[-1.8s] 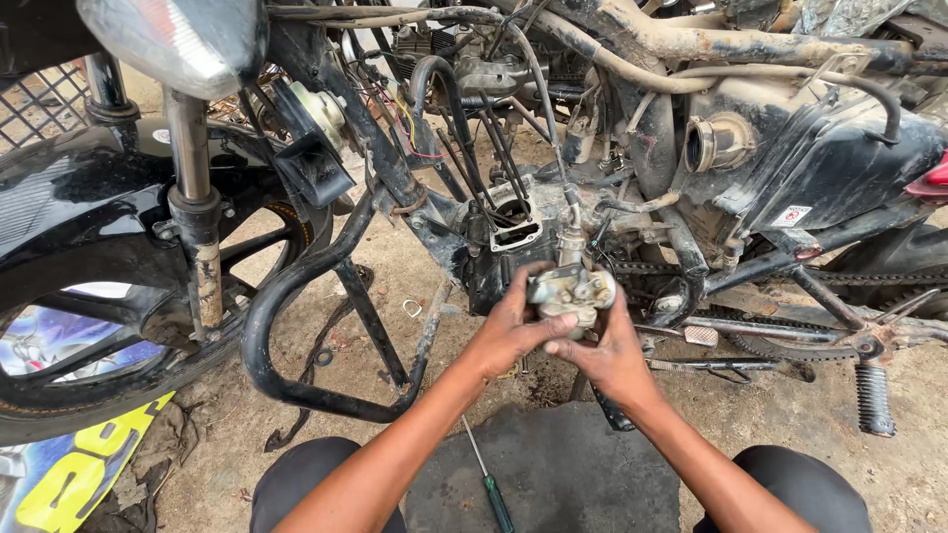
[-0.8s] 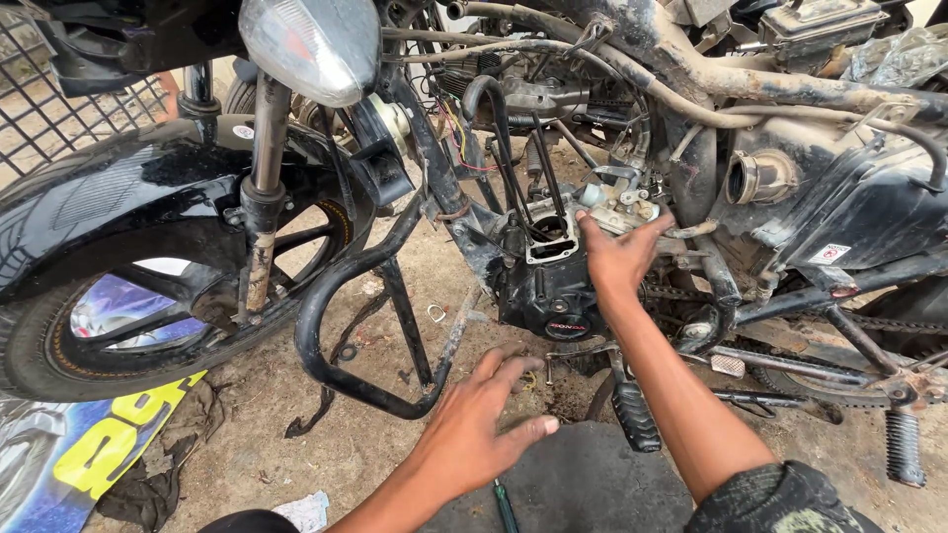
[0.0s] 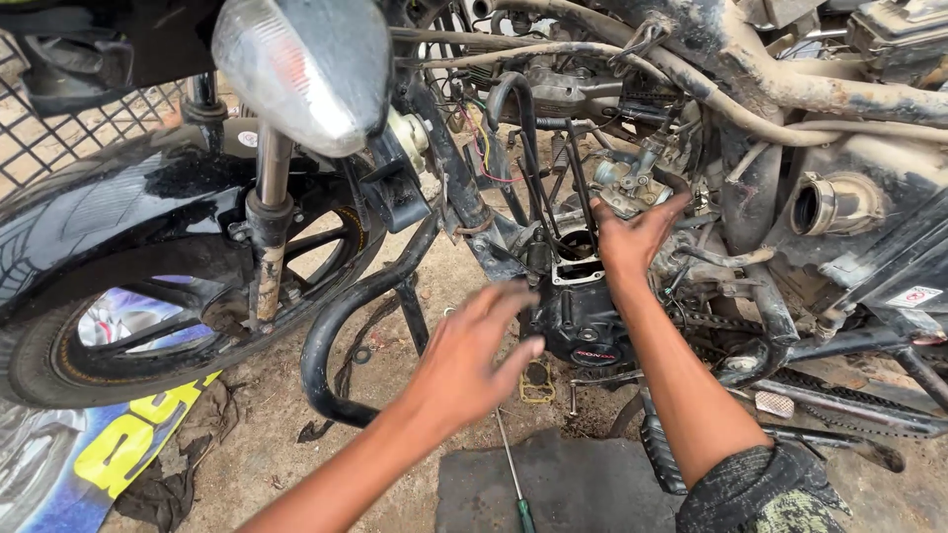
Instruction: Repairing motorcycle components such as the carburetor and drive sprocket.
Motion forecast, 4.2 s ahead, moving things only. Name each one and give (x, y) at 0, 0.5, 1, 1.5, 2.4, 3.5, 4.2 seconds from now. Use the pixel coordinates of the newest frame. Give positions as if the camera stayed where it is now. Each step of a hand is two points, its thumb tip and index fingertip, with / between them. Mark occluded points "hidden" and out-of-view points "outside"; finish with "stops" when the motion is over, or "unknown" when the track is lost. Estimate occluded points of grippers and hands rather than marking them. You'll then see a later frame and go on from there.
silver metal carburetor: (634, 190) (635, 199) (635, 199) (612, 194) hidden (544, 189) (544, 189)
left hand: (537, 346)/(529, 297) (589, 167)/(590, 149) (600, 157)/(599, 139) (580, 158)/(580, 150) (579, 148)/(583, 119) (519, 244)/(520, 231) (528, 228)/(535, 216)
right hand: (594, 200)/(675, 176) (595, 213)/(667, 190) (596, 208)/(673, 183) (591, 216)/(636, 168) (594, 226)/(591, 194) (599, 247)/(594, 237) (613, 235)/(609, 219)

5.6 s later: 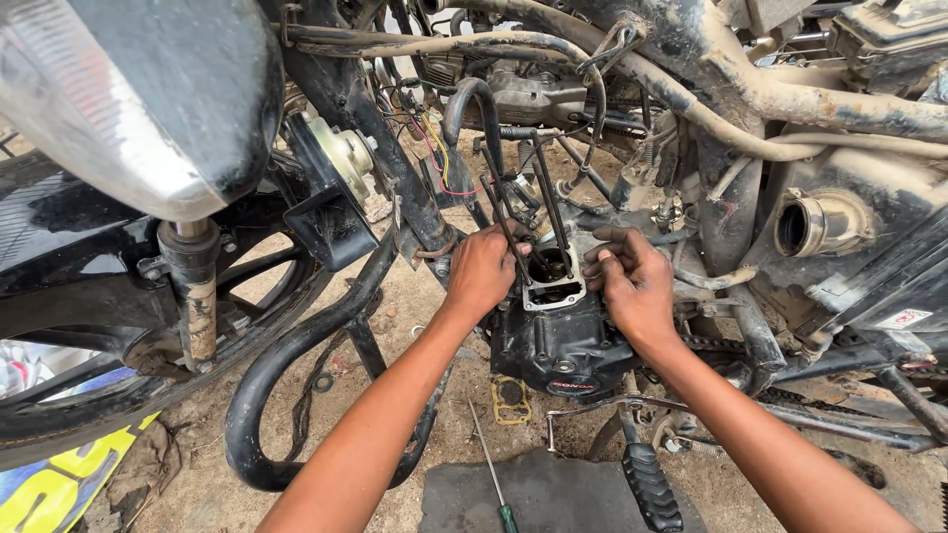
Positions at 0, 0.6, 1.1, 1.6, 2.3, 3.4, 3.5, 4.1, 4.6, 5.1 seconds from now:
left hand: (513, 250)/(516, 231) (517, 248)/(522, 231) (524, 246)/(531, 231) (526, 251)/(534, 243) (530, 250)/(526, 252) (534, 251)/(529, 251) (534, 250)/(528, 252) (536, 252)/(530, 252) stops
right hand: (604, 254)/(595, 236) (606, 251)/(597, 233) (569, 244)/(562, 246) (548, 237)/(548, 248) (545, 238)/(542, 246) (551, 239)/(548, 247) (548, 239)/(544, 248) (552, 239)/(547, 248) (547, 242)/(547, 253) (557, 231)/(549, 248)

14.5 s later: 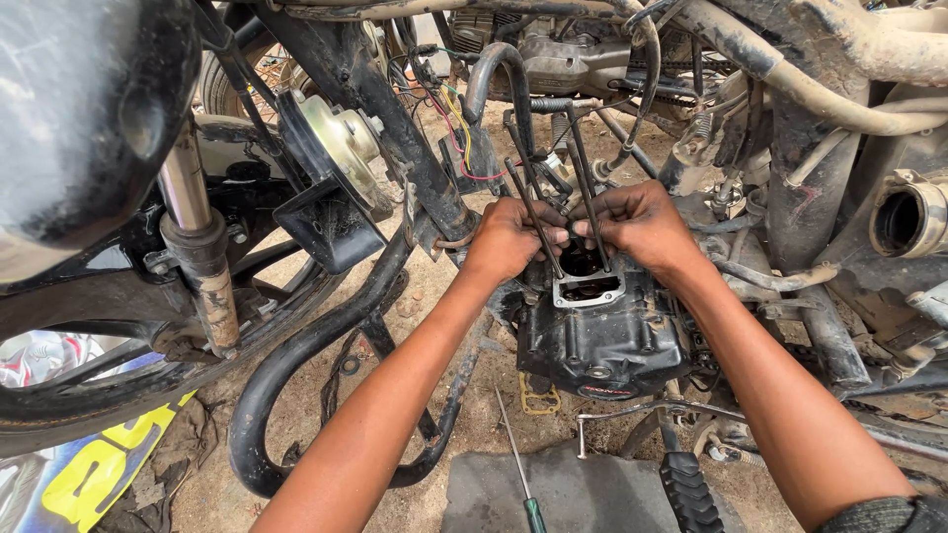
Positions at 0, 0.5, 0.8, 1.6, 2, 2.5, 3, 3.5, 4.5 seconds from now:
green-handled screwdriver: (521, 474) (521, 474) (521, 474) (521, 474) (521, 474) (521, 474) (562, 495) outside outside
left hand: (563, 231)/(561, 225) (566, 232)/(563, 227) (558, 234)/(565, 221) (558, 301)/(555, 289) (587, 506)/(583, 464) outside/(522, 526) (533, 528)/(521, 503) (552, 454)/(542, 462) (563, 455)/(571, 468)
right hand: (577, 230)/(575, 219) (578, 230)/(577, 222) (601, 229)/(601, 220) outside (556, 517)/(547, 527) (538, 525)/(551, 527) outside/(558, 506) (593, 515)/(592, 532) outside

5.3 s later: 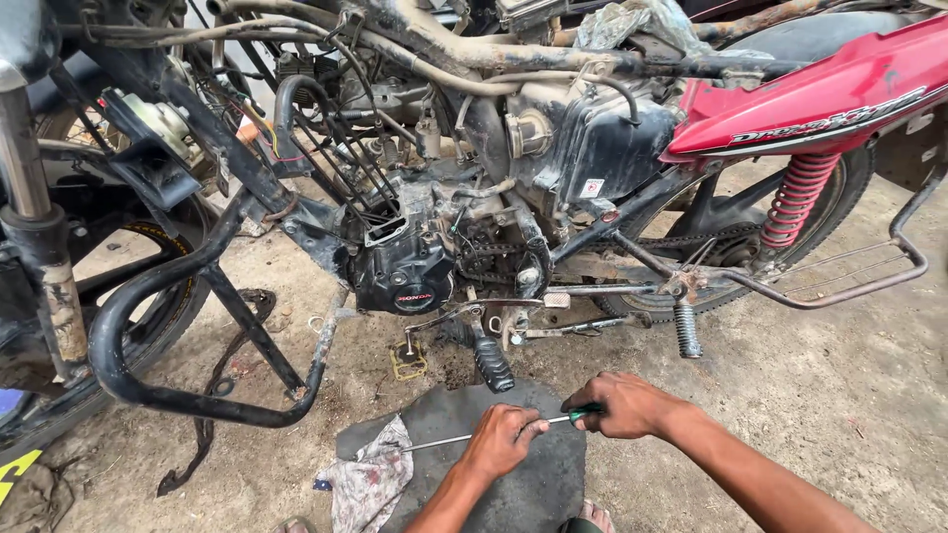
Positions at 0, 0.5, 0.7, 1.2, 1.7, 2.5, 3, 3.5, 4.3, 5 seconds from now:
green-handled screwdriver: (501, 431) (639, 331) (644, 278) (698, 196) (703, 175) (694, 174) (681, 174) (665, 177) (673, 183) (675, 194)
left hand: (547, 425)/(539, 424) (639, 347)/(632, 343) (655, 308)/(662, 310) (723, 252)/(705, 242) (707, 252)/(690, 246) (705, 253)/(690, 243) (703, 250)/(686, 242) (696, 252)/(682, 246) (690, 256)/(677, 244) (694, 254)/(692, 244)
right hand: (577, 426)/(564, 408) (692, 369)/(686, 360) (701, 329)/(713, 337) (755, 269)/(772, 272) (738, 267)/(753, 263) (732, 268)/(747, 262) (740, 273)/(752, 266) (730, 271)/(735, 273) (734, 274)/(727, 289) (729, 274)/(759, 282)

